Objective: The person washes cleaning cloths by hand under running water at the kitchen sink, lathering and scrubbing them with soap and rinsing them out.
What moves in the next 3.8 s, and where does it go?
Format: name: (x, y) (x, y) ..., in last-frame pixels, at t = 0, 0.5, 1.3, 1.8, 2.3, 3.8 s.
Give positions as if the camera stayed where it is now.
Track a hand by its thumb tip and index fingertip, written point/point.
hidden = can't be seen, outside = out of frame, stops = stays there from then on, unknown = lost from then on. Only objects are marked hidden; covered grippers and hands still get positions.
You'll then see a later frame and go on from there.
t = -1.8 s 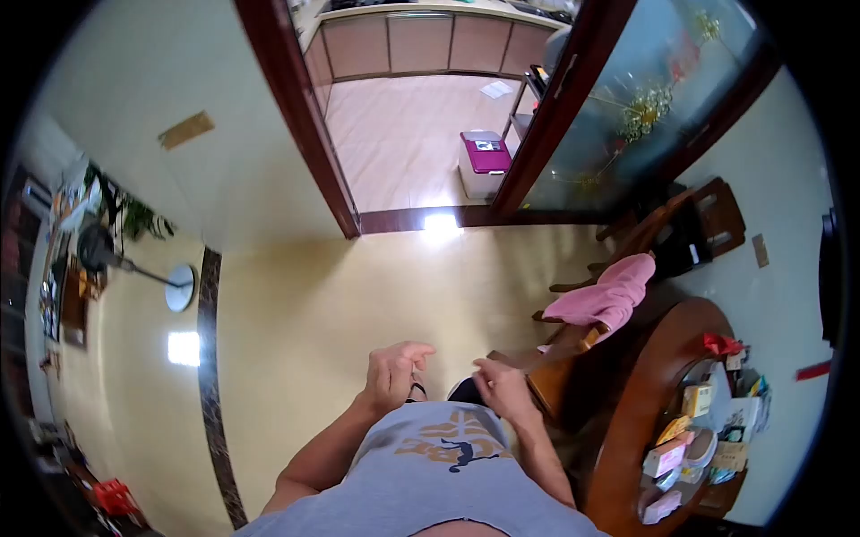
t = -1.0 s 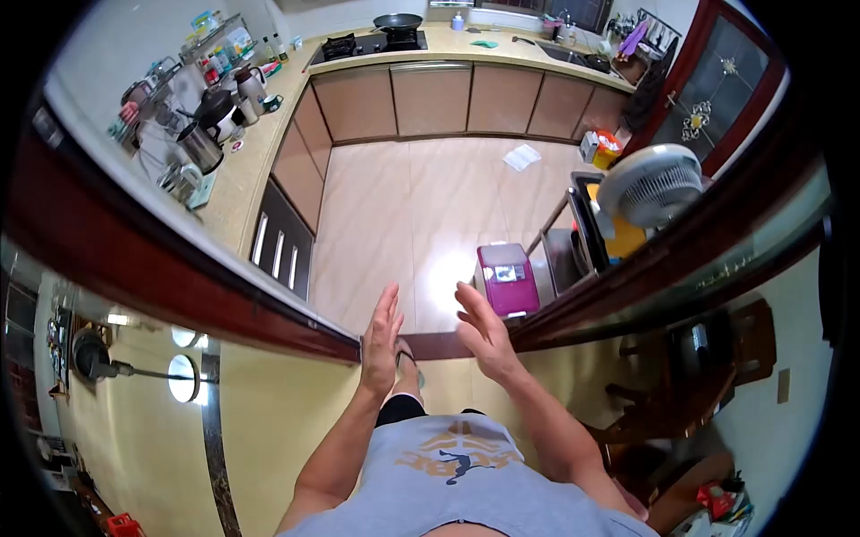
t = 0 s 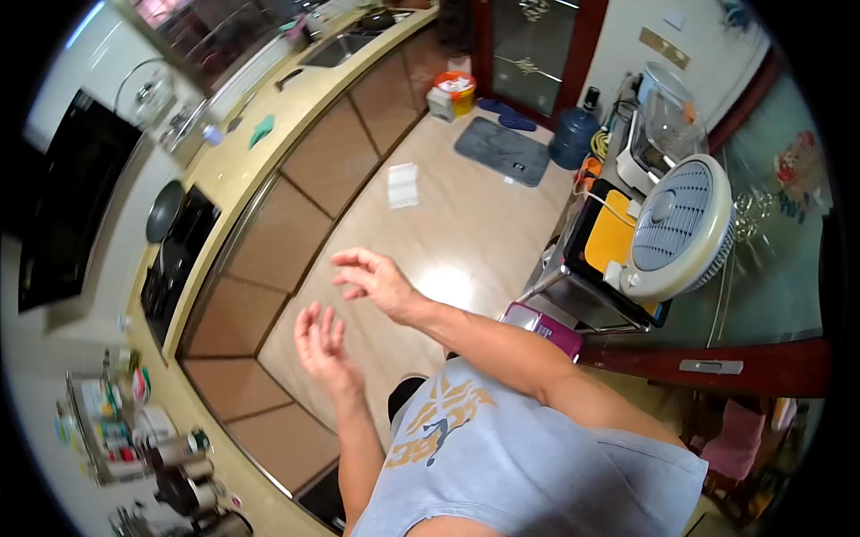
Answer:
small green and purple cleaning cloth: (262, 129) (262, 129) (262, 129) (262, 129) (262, 129) (282, 93)
black and red squeegee: (288, 79) (288, 79) (288, 79) (288, 79) (288, 79) (311, 51)
left hand: (313, 328)/(309, 311) (278, 156)/(288, 154) (320, 55)/(325, 56) (306, 53)/(310, 53) (291, 61)/(295, 62) (275, 83)/(274, 85)
right hand: (352, 268)/(340, 258) (340, 127)/(338, 130) (362, 40)/(360, 43) (327, 32)/(326, 35) (303, 46)/(301, 47) (312, 46)/(310, 47)

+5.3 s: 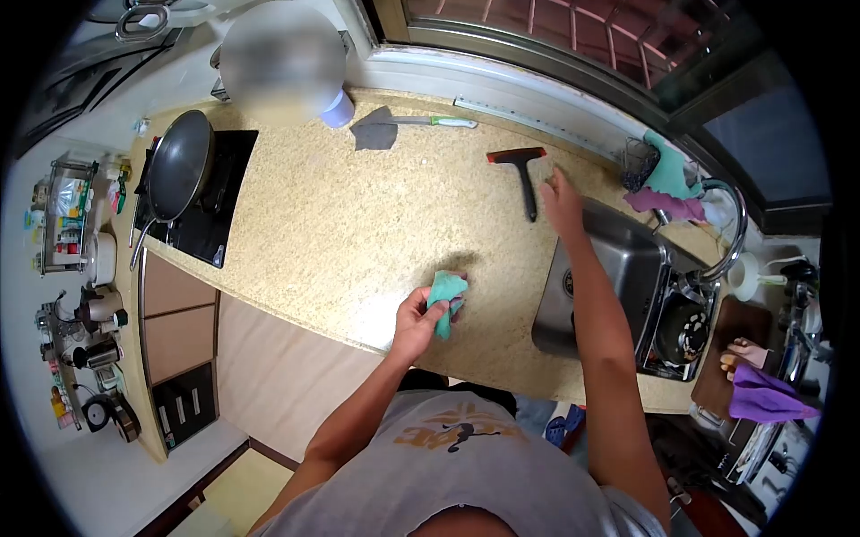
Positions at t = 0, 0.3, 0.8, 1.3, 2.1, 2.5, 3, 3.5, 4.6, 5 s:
small green and purple cleaning cloth: (446, 295) (445, 290) (433, 194) (617, 289) (650, 286) (621, 280) (644, 295) hidden (624, 281) (620, 286)
left hand: (445, 304)/(447, 298) (444, 288)/(447, 274) (439, 219)/(440, 201) (629, 300)/(627, 285) (662, 280)/(663, 273) (630, 283)/(630, 269) (660, 301)/(660, 285) (656, 301)/(663, 293) (644, 292)/(645, 284) (636, 275)/(633, 274)
right hand: (547, 185)/(553, 174) (564, 287)/(564, 282) (601, 382)/(600, 376) (666, 259)/(669, 238) (658, 254)/(654, 240) (646, 282)/(644, 279) (674, 277)/(666, 282) (646, 243)/(648, 226) (639, 272)/(635, 272) (640, 283)/(634, 275)

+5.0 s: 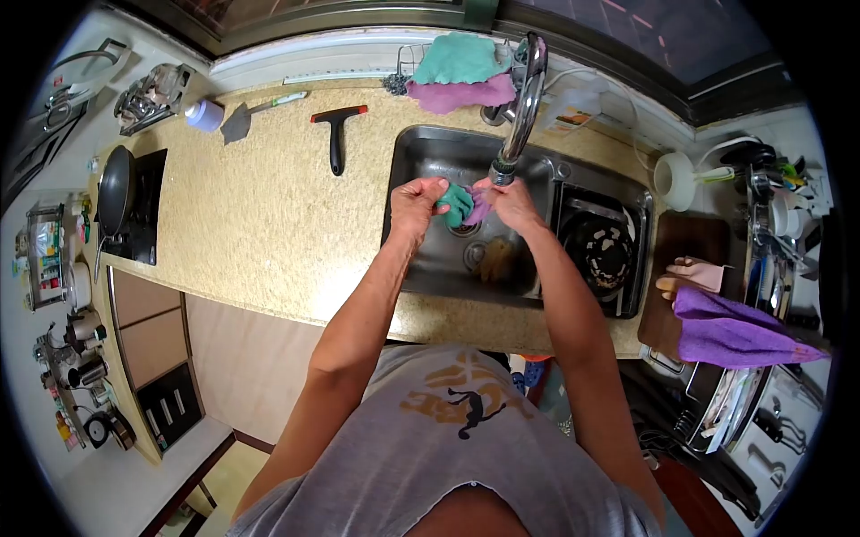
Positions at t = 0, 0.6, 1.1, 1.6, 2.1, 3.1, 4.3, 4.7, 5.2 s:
small green and purple cleaning cloth: (464, 205) (469, 183) (464, 208) (462, 214) (461, 221) (474, 216) stops
left hand: (446, 183)/(446, 183) (462, 183)/(470, 163) (456, 181)/(476, 189) (471, 182)/(482, 185) (459, 180)/(473, 180) (471, 181)/(486, 185) (482, 197)/(481, 201) stops
right hand: (478, 195)/(472, 188) (477, 186)/(469, 168) (472, 206)/(466, 186) (456, 178)/(462, 181) (467, 176)/(465, 188) (487, 174)/(490, 179) (506, 149)/(503, 142) (567, 123)/(553, 120) (607, 82)/(582, 85)

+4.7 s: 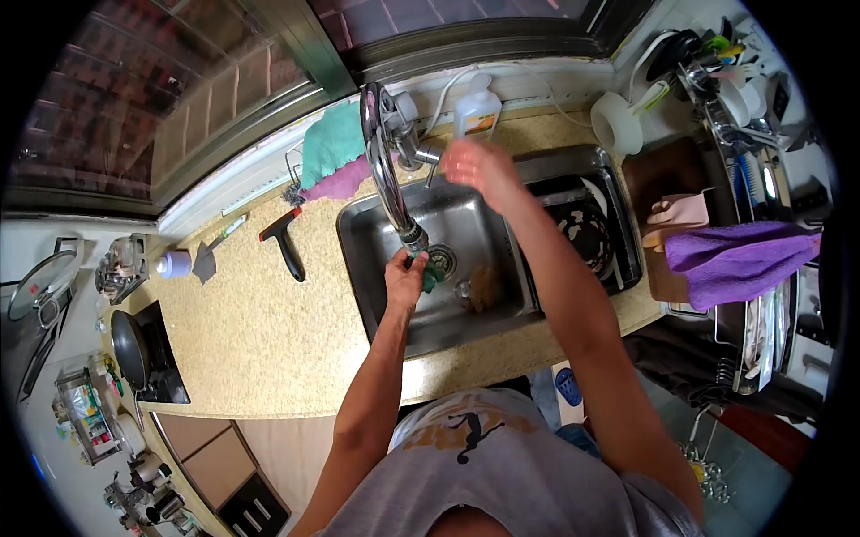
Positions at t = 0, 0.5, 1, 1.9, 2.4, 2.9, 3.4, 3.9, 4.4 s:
small green and purple cleaning cloth: (429, 274) (424, 272) (424, 271) (436, 263) (425, 250) (426, 258) (421, 264) (425, 272) (424, 276)
left hand: (424, 254)/(425, 254) (426, 257)/(428, 254) (424, 253)/(426, 252) (425, 242)/(440, 249) (421, 260)/(431, 251) (435, 259)/(444, 250) (421, 259)/(424, 265) (414, 258)/(417, 258) (419, 261)/(433, 259)
right hand: (464, 142)/(453, 146) (482, 75)/(463, 92) (482, 78)/(464, 96) (441, 254)/(432, 251) (428, 266)/(431, 249) (426, 257)/(424, 250) (430, 263)/(427, 254) (433, 256)/(439, 259) (421, 256)/(427, 267)

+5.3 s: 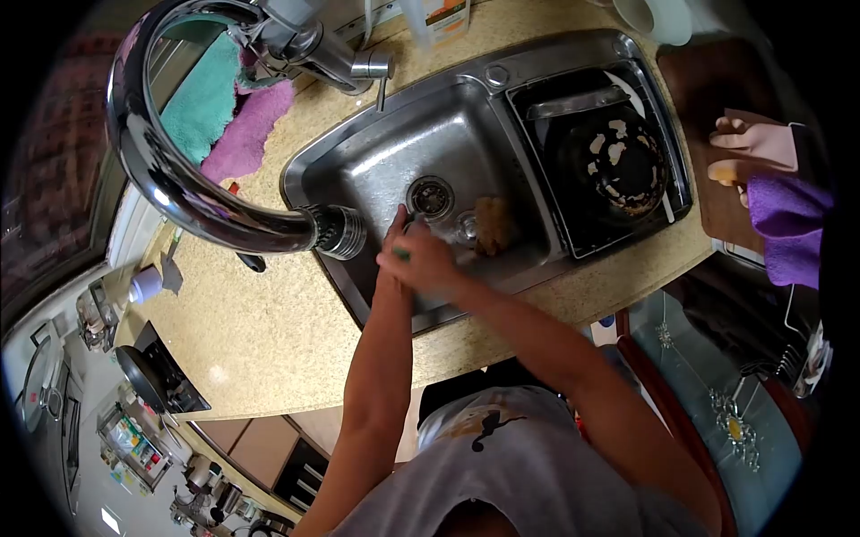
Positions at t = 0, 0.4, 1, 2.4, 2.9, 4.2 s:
small green and purple cleaning cloth: (406, 242) (411, 236) (418, 228) (431, 239) (414, 209) (420, 232)
left hand: (393, 210)/(414, 212) (396, 209)/(415, 216) (384, 224)/(385, 221) (407, 202)/(427, 194) (401, 201)/(412, 208) (411, 198)/(426, 196)
right hand: (383, 255)/(397, 248) (388, 230)/(402, 234) (447, 210)/(446, 202) (410, 190)/(420, 201) (396, 239)/(400, 237) (403, 190)/(415, 193)

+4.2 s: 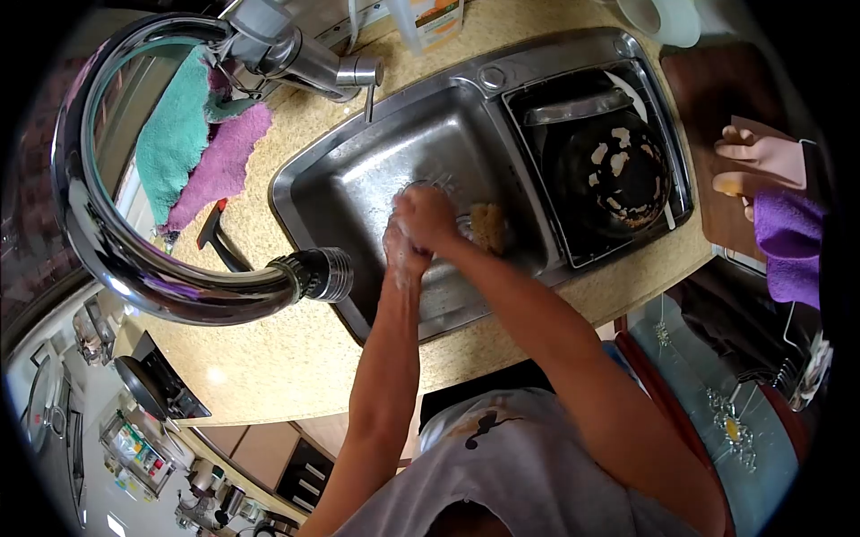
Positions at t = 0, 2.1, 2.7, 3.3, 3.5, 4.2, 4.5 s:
small green and purple cleaning cloth: (414, 243) (422, 244) (405, 234) (407, 238) (407, 239) (408, 227) (408, 222)
left hand: (404, 208)/(419, 205) (411, 212)/(420, 203) (398, 210)/(406, 218) (393, 214)/(409, 215) (383, 220)/(402, 226) (408, 225)/(421, 219) (396, 215)/(411, 203)
right hand: (396, 200)/(408, 202) (403, 204)/(416, 206) (392, 268)/(396, 257) (391, 222)/(402, 231) (404, 204)/(417, 210) (407, 232)/(414, 224) (398, 231)/(406, 226)

